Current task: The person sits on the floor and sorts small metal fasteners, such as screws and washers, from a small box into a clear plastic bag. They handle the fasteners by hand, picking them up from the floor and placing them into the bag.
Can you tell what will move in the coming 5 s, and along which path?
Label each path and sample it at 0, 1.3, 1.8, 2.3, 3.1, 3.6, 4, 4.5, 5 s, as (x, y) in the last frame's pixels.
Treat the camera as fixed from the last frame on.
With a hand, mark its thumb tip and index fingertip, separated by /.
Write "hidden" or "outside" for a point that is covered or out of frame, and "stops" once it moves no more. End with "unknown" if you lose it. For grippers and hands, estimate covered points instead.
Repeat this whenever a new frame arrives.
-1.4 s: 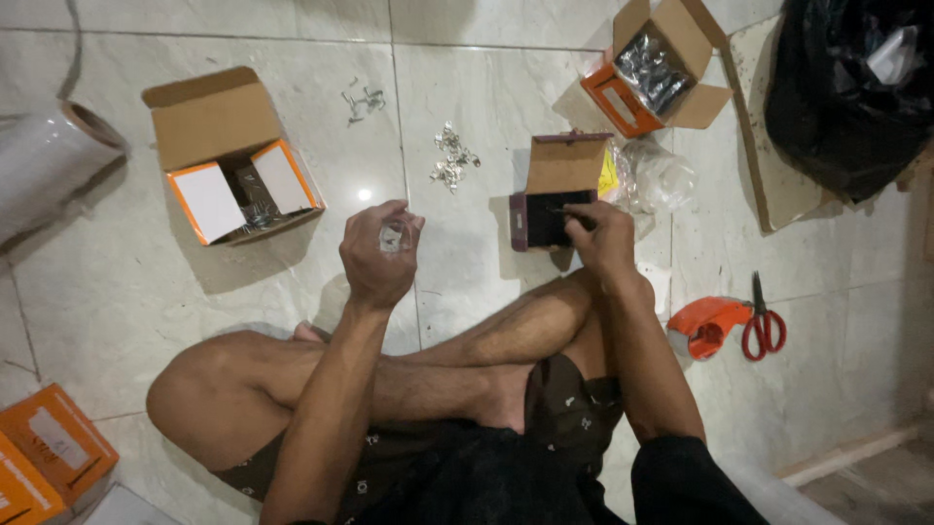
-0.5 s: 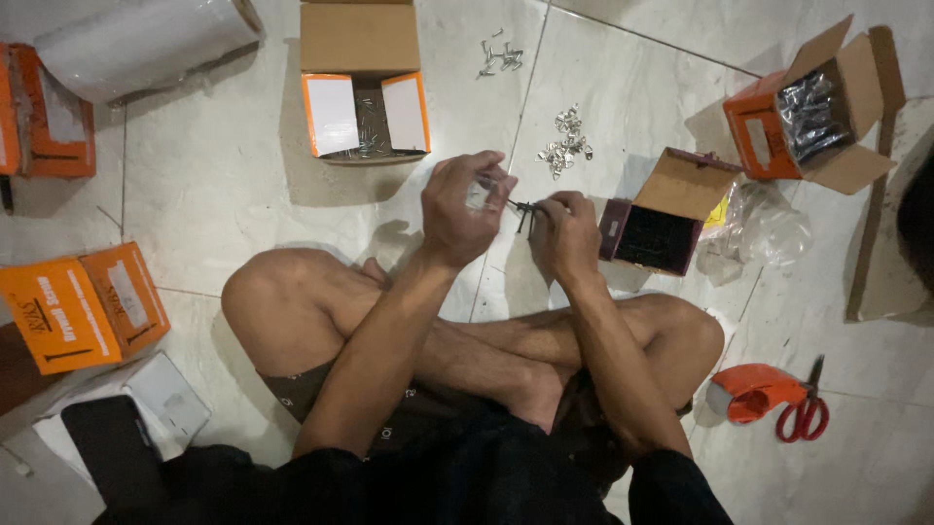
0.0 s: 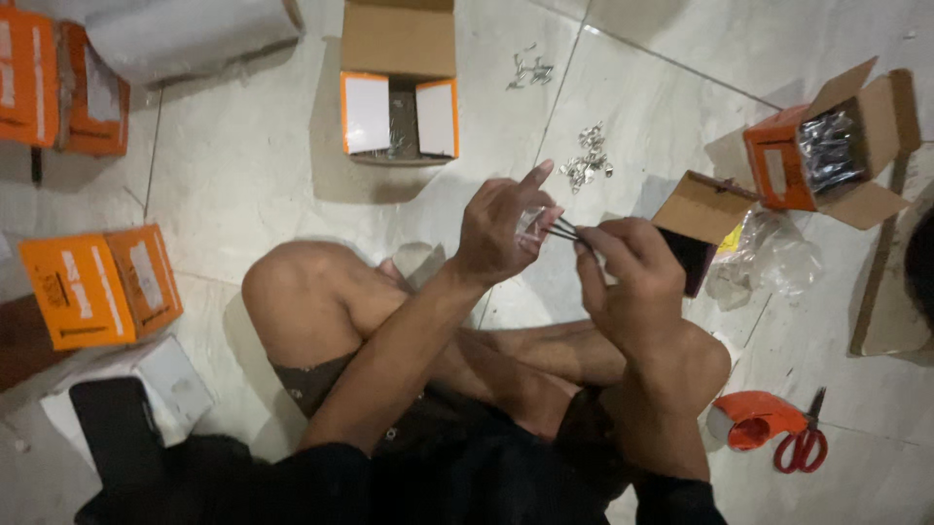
small clear plastic bag: (531, 226) (514, 211) (527, 231) (517, 216) (522, 219) (542, 237) (536, 235) (540, 235) (549, 240)
left hand: (560, 207)/(551, 166) (549, 193)/(526, 148) (553, 210)/(542, 174) (549, 201)/(525, 153) (552, 203)/(529, 156) (555, 222)/(559, 181) (568, 224)/(563, 203) (566, 223)/(559, 180) (571, 241)/(568, 183)
right hand: (581, 241)/(577, 231) (542, 227)/(543, 223) (561, 246)/(556, 240) (556, 203)/(560, 201) (565, 235)/(573, 223) (567, 235)/(562, 241) (642, 228)/(644, 226) (657, 256)/(662, 253) (558, 246)/(566, 234)

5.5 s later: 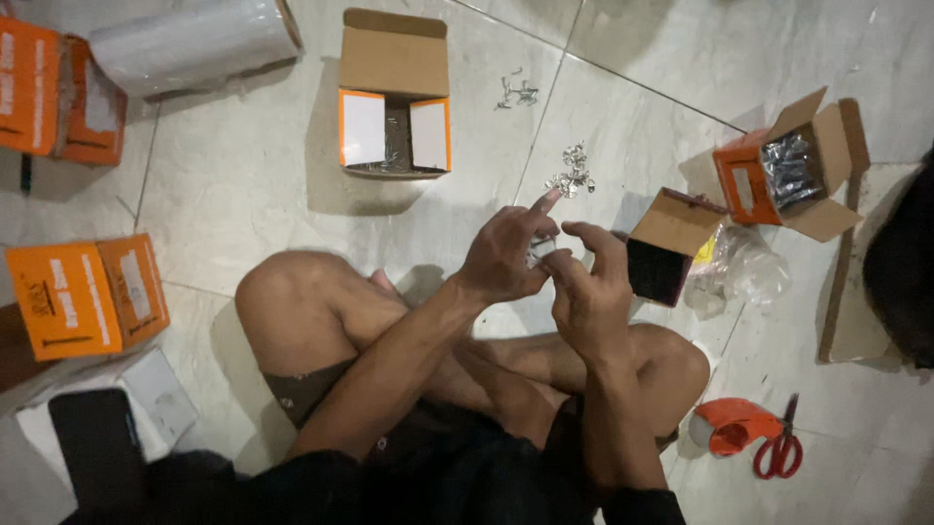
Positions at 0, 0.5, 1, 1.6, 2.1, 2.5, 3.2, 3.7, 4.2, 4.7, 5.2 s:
small clear plastic bag: (540, 252) (549, 254) (555, 252) (559, 245) (555, 250) (554, 253) (890, 187) hidden hidden hidden hidden
pack of plastic bags with yellow label: (706, 251) (706, 251) (706, 251) (706, 251) (706, 251) (706, 251) (706, 251) (706, 251) (713, 241) (559, 269) (541, 256)
left hand: (550, 250)/(556, 193) (574, 268)/(557, 193) (568, 274)/(563, 210) (558, 240)/(557, 238) (556, 238)/(552, 248) (549, 234)/(548, 240) (553, 242)/(556, 213) (550, 243)/(552, 212) (551, 248)/(552, 221) (560, 267)/(545, 257) (531, 270)/(535, 218)
right hand: (557, 254)/(549, 262) (583, 259)/(567, 267) (580, 260)/(578, 267) (568, 248)/(572, 249) (562, 245)/(563, 250) (565, 244)/(572, 247) (866, 198)/(866, 197) (719, 248)/(720, 240) (715, 250)/(717, 249) (582, 271)/(585, 269) (545, 269)/(553, 257)

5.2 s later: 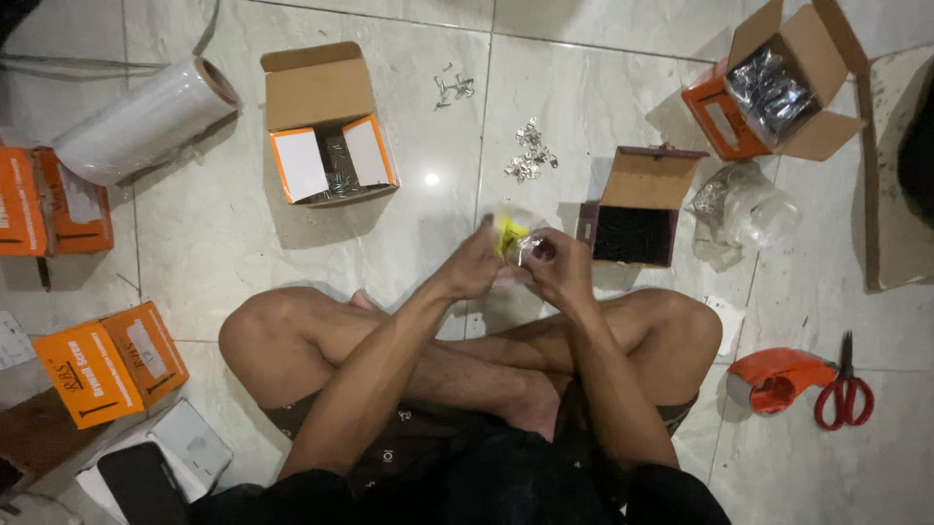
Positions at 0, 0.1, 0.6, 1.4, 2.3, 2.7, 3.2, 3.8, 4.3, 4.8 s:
pack of plastic bags with yellow label: (509, 245) (507, 253) (429, 262) (415, 261) stops
small clear plastic bag: (531, 249) (532, 250) (513, 262) (491, 276) (506, 278) (512, 283) (507, 280) (508, 282) (504, 282) (486, 297)
bunch of black screws: hidden hidden hidden hidden hidden hidden hidden (529, 287) (535, 274) (510, 278)
left hand: (497, 262)/(494, 208) (505, 255)/(490, 221) (410, 271)/(388, 226) (484, 261)/(479, 261) (503, 293)/(506, 267) (540, 278)/(524, 273) (543, 278)/(525, 263) (538, 268)/(531, 257) (535, 269)/(521, 268) (527, 274)/(512, 276)
right hand: (522, 255)/(529, 242) (517, 257)/(523, 260) (521, 253)/(520, 253) (493, 277)/(504, 258) (514, 269)/(518, 267) (631, 243)/(641, 236) (642, 247)/(650, 238) (545, 300)/(540, 291) (573, 269)/(571, 248) (561, 277)/(560, 256)

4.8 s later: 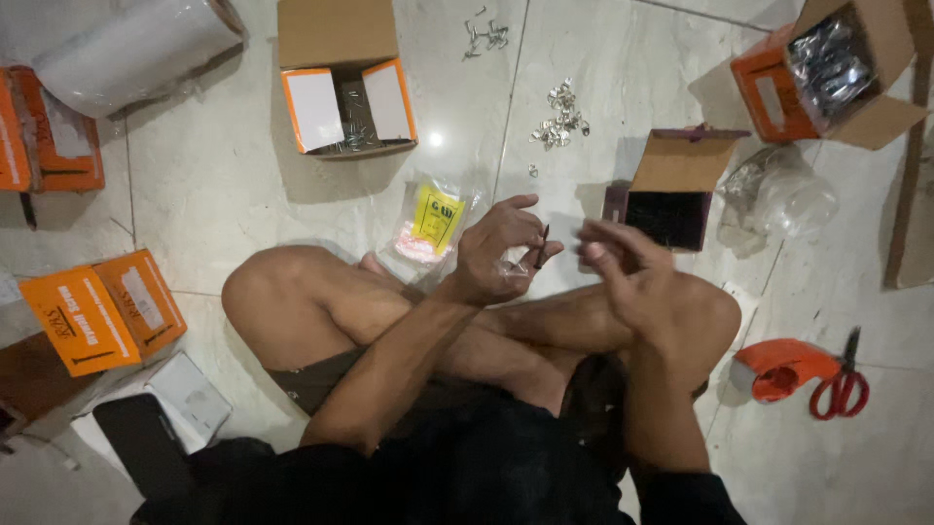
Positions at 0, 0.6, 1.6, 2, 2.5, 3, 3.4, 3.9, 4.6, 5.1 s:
small clear plastic bag: (514, 264) (526, 255) (515, 232) (514, 233) (519, 233) (525, 246) (533, 251) (494, 236) (496, 229) (494, 222)
bunch of black screws: hidden hidden hidden (688, 229) (671, 220) (540, 247) hidden hidden hidden hidden
left hand: (560, 242)/(543, 243) (560, 239)/(551, 233) (554, 225)/(534, 223) (553, 226)/(533, 222) (559, 227)/(540, 220) (557, 229)/(545, 225) (542, 233)/(549, 223) (540, 221)/(515, 213) (529, 210)/(512, 194) (531, 201)/(508, 184)
right hand: (587, 248)/(587, 225) (582, 259)/(589, 250) (643, 224)/(652, 219) (692, 229)/(689, 225) (679, 232)/(667, 221) (556, 256)/(553, 247) (536, 251)/(529, 242) (588, 124)/(591, 125) (541, 189)/(549, 182) (564, 192)/(563, 178)

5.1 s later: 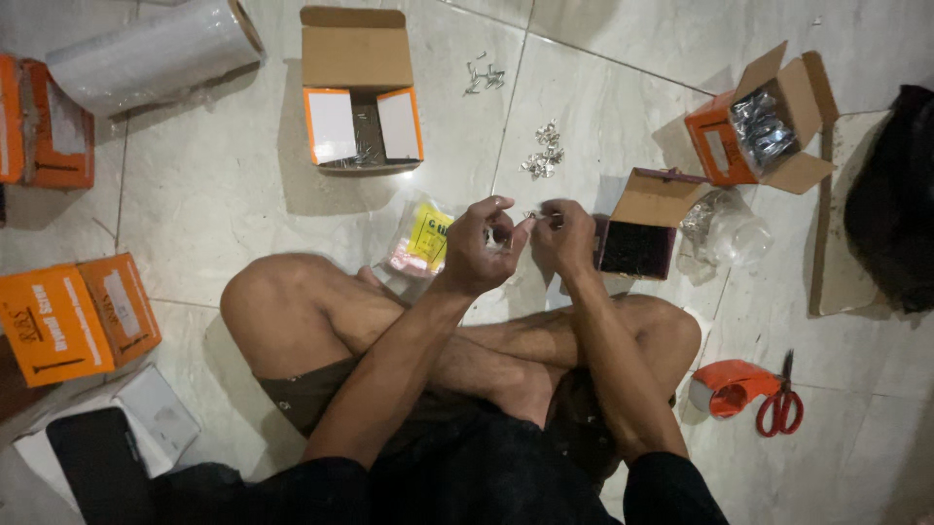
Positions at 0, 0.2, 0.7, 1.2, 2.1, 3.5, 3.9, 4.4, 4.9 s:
small clear plastic bag: (496, 236) (502, 235) (512, 235) (484, 216) (481, 206) (490, 194) (477, 198) (514, 270) (569, 315)
left hand: (530, 219)/(512, 202) (532, 220)/(515, 201) (525, 228)/(525, 192) (510, 192)/(487, 164) (508, 187)/(485, 161) (518, 180)/(493, 160) (507, 183)/(473, 154) (540, 274)/(536, 243) (580, 305)/(583, 298)
right hand: (546, 220)/(546, 207) (536, 221)/(531, 212) (515, 240)/(516, 237) (507, 83)/(505, 66) (508, 82)/(514, 83) outside (515, 80)/(511, 77) (530, 281)/(529, 281) (590, 310)/(585, 313)

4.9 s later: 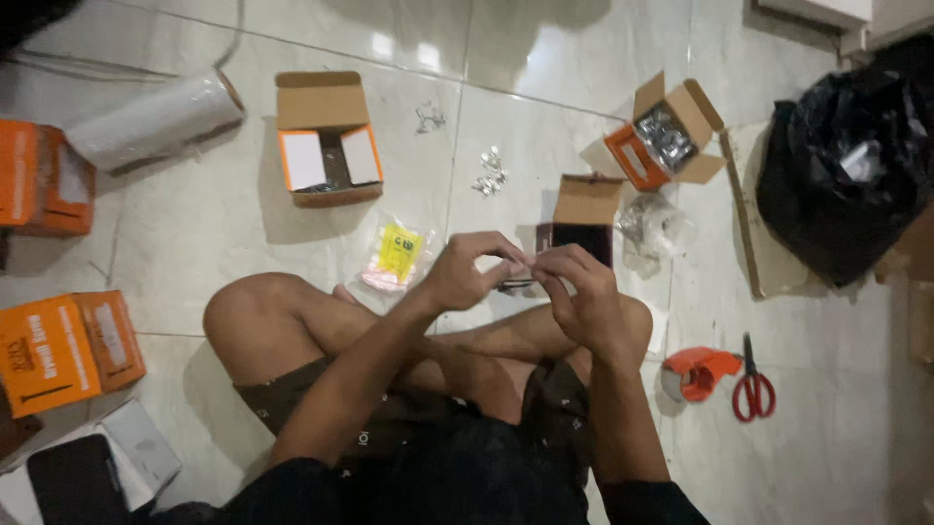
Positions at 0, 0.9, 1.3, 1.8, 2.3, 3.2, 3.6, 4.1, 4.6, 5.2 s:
small clear plastic bag: (517, 277) (492, 253) (493, 258) (613, 204) hidden hidden hidden hidden hidden hidden
small clear plastic bag: hidden hidden hidden (469, 278) (469, 278) (472, 287) (466, 286) (468, 269) (474, 281) (492, 263)
left hand: (524, 267)/(526, 261) (496, 231)/(500, 230) (496, 234)/(496, 233) (485, 224)/(481, 197) (480, 214)/(470, 188) (478, 290)/(473, 281) (468, 273)/(462, 267) (462, 259)/(445, 237) (470, 278)/(457, 249) (488, 273)/(492, 252)
right hand: (534, 271)/(529, 272) (508, 232)/(511, 236) (502, 241)/(505, 242) (629, 205)/(627, 203) (657, 176)/(660, 174) (484, 282)/(478, 276) (494, 270)/(498, 252) (489, 279)/(495, 266) (488, 278)/(495, 270) (495, 264)/(498, 264)

